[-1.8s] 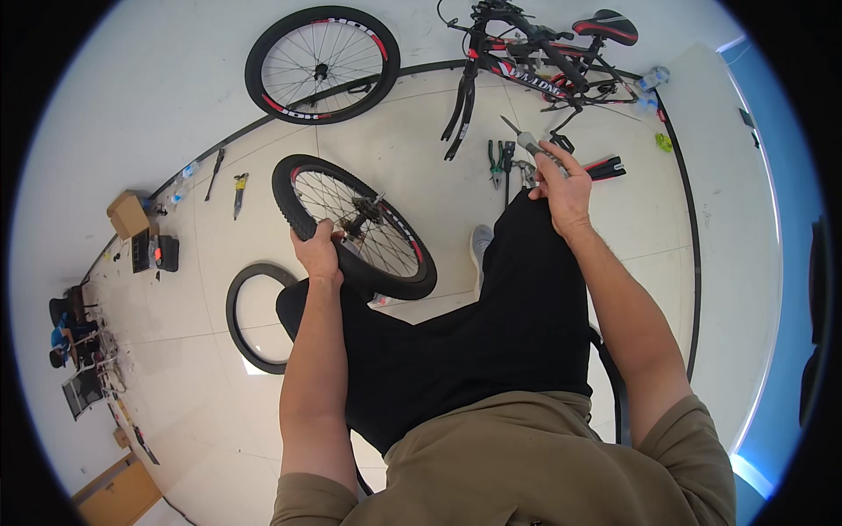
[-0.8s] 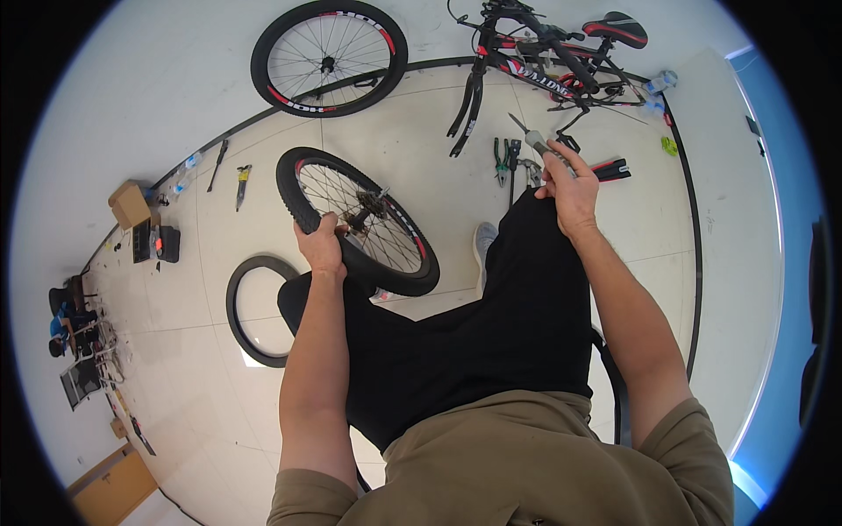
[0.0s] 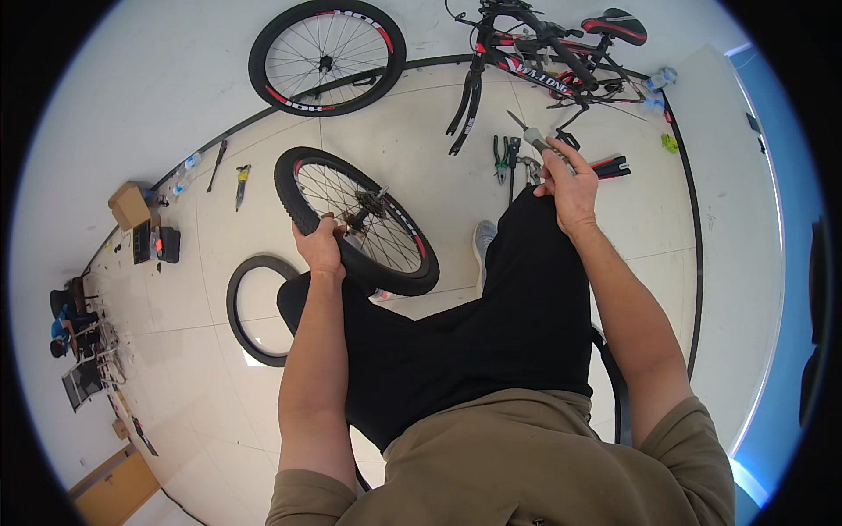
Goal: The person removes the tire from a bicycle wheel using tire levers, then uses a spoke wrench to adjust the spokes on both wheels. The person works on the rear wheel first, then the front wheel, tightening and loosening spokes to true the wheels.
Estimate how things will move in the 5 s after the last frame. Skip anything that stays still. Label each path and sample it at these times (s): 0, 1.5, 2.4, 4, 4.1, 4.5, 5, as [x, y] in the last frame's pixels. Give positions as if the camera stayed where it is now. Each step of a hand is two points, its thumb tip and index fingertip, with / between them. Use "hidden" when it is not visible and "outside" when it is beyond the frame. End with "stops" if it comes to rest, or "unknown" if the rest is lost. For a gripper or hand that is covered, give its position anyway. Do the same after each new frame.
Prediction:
rear bicycle wheel with sprockets: [358, 221] [355, 221] [354, 219] [383, 216] [382, 217] [389, 213] [371, 201]
gray-handled screwdriver tool: [542, 145] hidden [544, 145] [543, 154] [540, 154] [523, 150] [502, 155]
left hand: [331, 217]/[314, 211] [333, 216]/[315, 211] [342, 214]/[324, 209] [419, 220]/[375, 201] [418, 220]/[375, 202] [414, 223]/[373, 207] [361, 195]/[347, 193]

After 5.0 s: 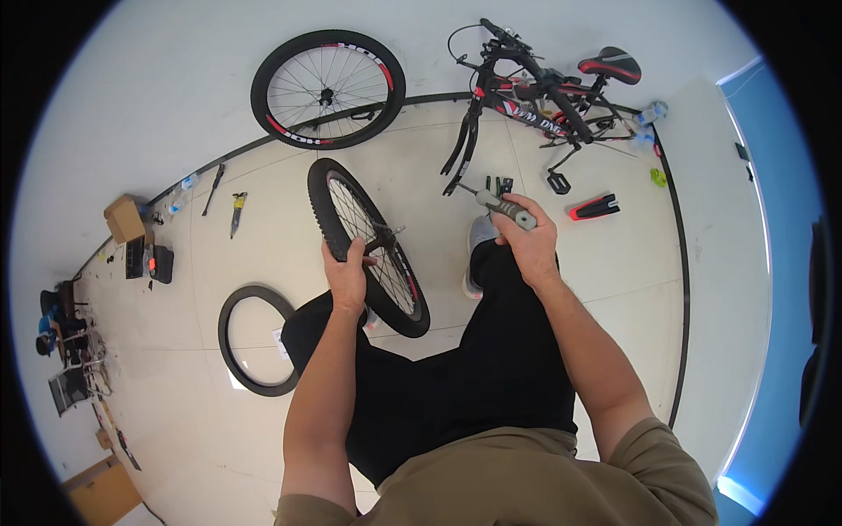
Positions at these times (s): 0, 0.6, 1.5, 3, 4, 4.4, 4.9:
rear bicycle wheel with sprockets: [371, 246] [343, 233] [353, 216] [408, 206] [380, 232] [367, 254] [375, 251]
gray-handled screwdriver tool: [500, 206] [411, 185] [425, 191] hidden [401, 203] [434, 240] [430, 239]
left hand: [361, 240]/[348, 236] [298, 223]/[309, 227] [287, 201]/[303, 196] [374, 237]/[382, 246] [360, 247]/[368, 245] [348, 259]/[357, 260] [354, 260]/[359, 259]
right hand: [497, 214]/[502, 202] [415, 161]/[419, 180] [418, 173]/[425, 178] [410, 141]/[397, 161] [379, 173]/[379, 188] [413, 219]/[419, 223] [411, 221]/[413, 224]

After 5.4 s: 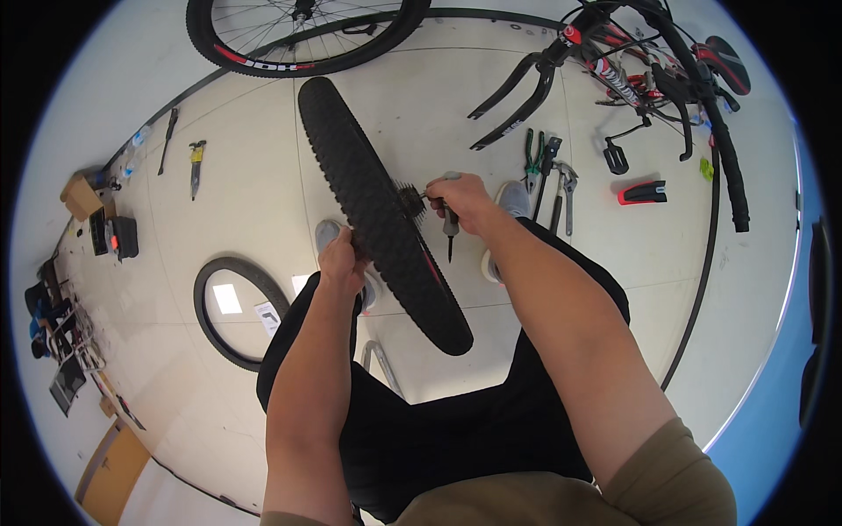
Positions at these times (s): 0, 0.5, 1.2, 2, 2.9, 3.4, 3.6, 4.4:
rear bicycle wheel with sprockets: [385, 217] [361, 228] [418, 198] [359, 226] [347, 233] stops
gray-handled screwdriver tool: [451, 217] [438, 219] [435, 220] [431, 221] [426, 224] [430, 230] [432, 225] [436, 212]
left hand: [346, 226]/[360, 224] [330, 237]/[341, 239] [355, 225]/[359, 222] [340, 226]/[348, 222] [339, 223]/[343, 220] [344, 233]/[343, 227] [345, 227]/[348, 227] [350, 229]/[354, 231]
right hand: [427, 192]/[429, 193] [412, 196]/[412, 198] [434, 183]/[437, 184] [413, 193]/[416, 196] [406, 197]/[407, 200] [401, 201]/[409, 206] [403, 201]/[409, 203] [409, 184]/[405, 185]

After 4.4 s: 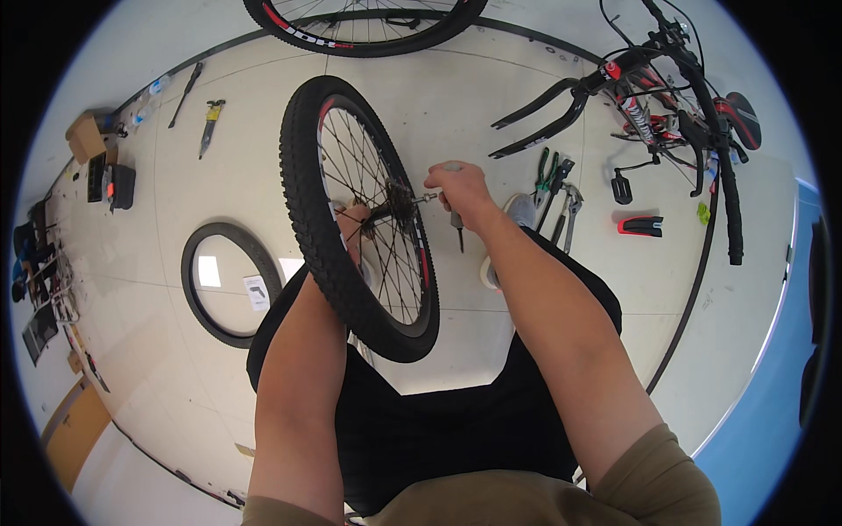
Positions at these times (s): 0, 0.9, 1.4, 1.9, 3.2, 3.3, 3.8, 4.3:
rear bicycle wheel with sprockets: [362, 217] [362, 217] [363, 218] [369, 215] [418, 196] stops
gray-handled screwdriver tool: [455, 209] [459, 218] [459, 223] [455, 224] [473, 215] stops
right hand: [434, 178]/[430, 177] [430, 182]/[437, 193] [431, 192]/[436, 199] [436, 191]/[438, 195] [452, 181]/[453, 184] stops

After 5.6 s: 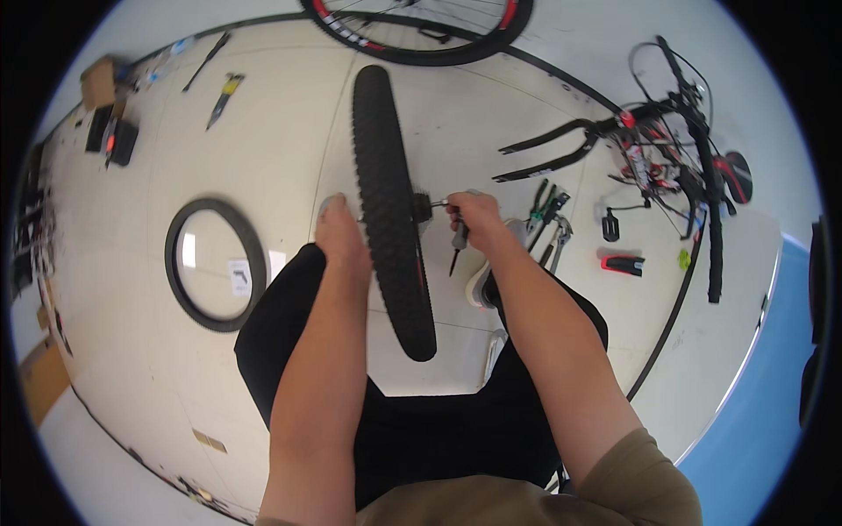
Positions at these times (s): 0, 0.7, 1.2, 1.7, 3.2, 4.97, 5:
rear bicycle wheel with sprockets: [395, 210] [385, 211] [376, 214] [374, 215] [374, 216] [421, 230] [417, 229]
gray-handled screwdriver tool: [462, 233] [457, 233] [446, 236] [453, 237] [456, 237] [470, 267] [465, 265]
left hand: [345, 197]/[356, 201] [355, 206]/[367, 206] [373, 212]/[375, 205] [368, 221]/[367, 216] [371, 201]/[369, 209] [385, 192]/[375, 183] [397, 202]/[384, 188]
right hand: [450, 199]/[451, 203] [444, 196]/[450, 204] [431, 199]/[437, 207] [435, 201]/[440, 210] [442, 195]/[446, 207] [425, 276]/[434, 248] [425, 275]/[433, 247]

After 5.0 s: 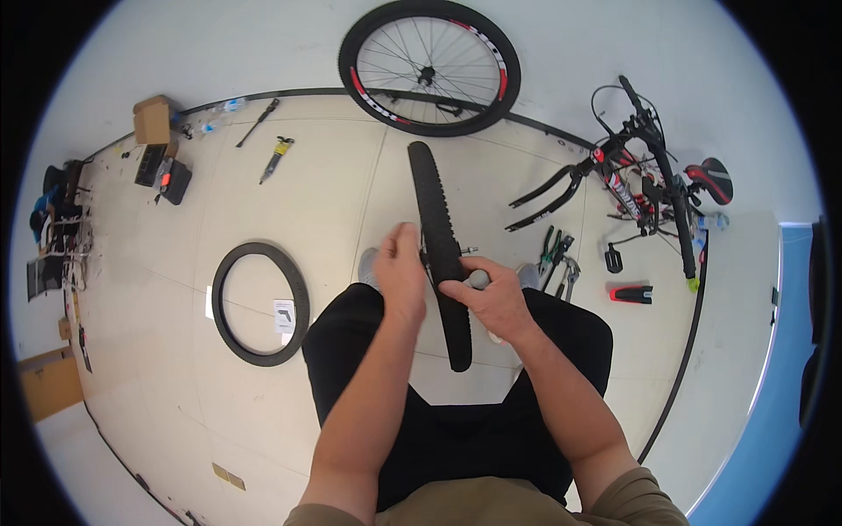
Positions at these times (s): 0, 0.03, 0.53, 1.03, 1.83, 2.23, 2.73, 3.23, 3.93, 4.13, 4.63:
rear bicycle wheel with sprockets: [441, 254] [438, 255] [447, 258] [437, 262] [348, 236] [242, 256] [229, 302] [264, 318] [279, 318] stops
gray-handled screwdriver tool: [479, 279] [475, 277] [652, 265] [626, 308] [605, 292] [603, 293] [599, 292] [615, 294] [616, 292] [619, 296] [604, 297]
left hand: [413, 230]/[405, 228] [422, 234]/[412, 230] [484, 252]/[450, 233] [473, 251]/[426, 233] [316, 215]/[317, 223] [192, 276]/[196, 276] [194, 341]/[197, 338] [260, 378]/[267, 374] [295, 380]/[299, 373] [298, 374]/[305, 371] [293, 357]/[301, 355]
right hand: [446, 286]/[451, 268] [445, 285]/[450, 268] [653, 251]/[654, 230] [640, 315]/[631, 313] [625, 302]/[609, 306] [628, 303]/[615, 308] [629, 302]/[613, 309] [637, 297]/[627, 305] [637, 289]/[625, 298] [639, 293]/[626, 302] [623, 307]/[606, 305]

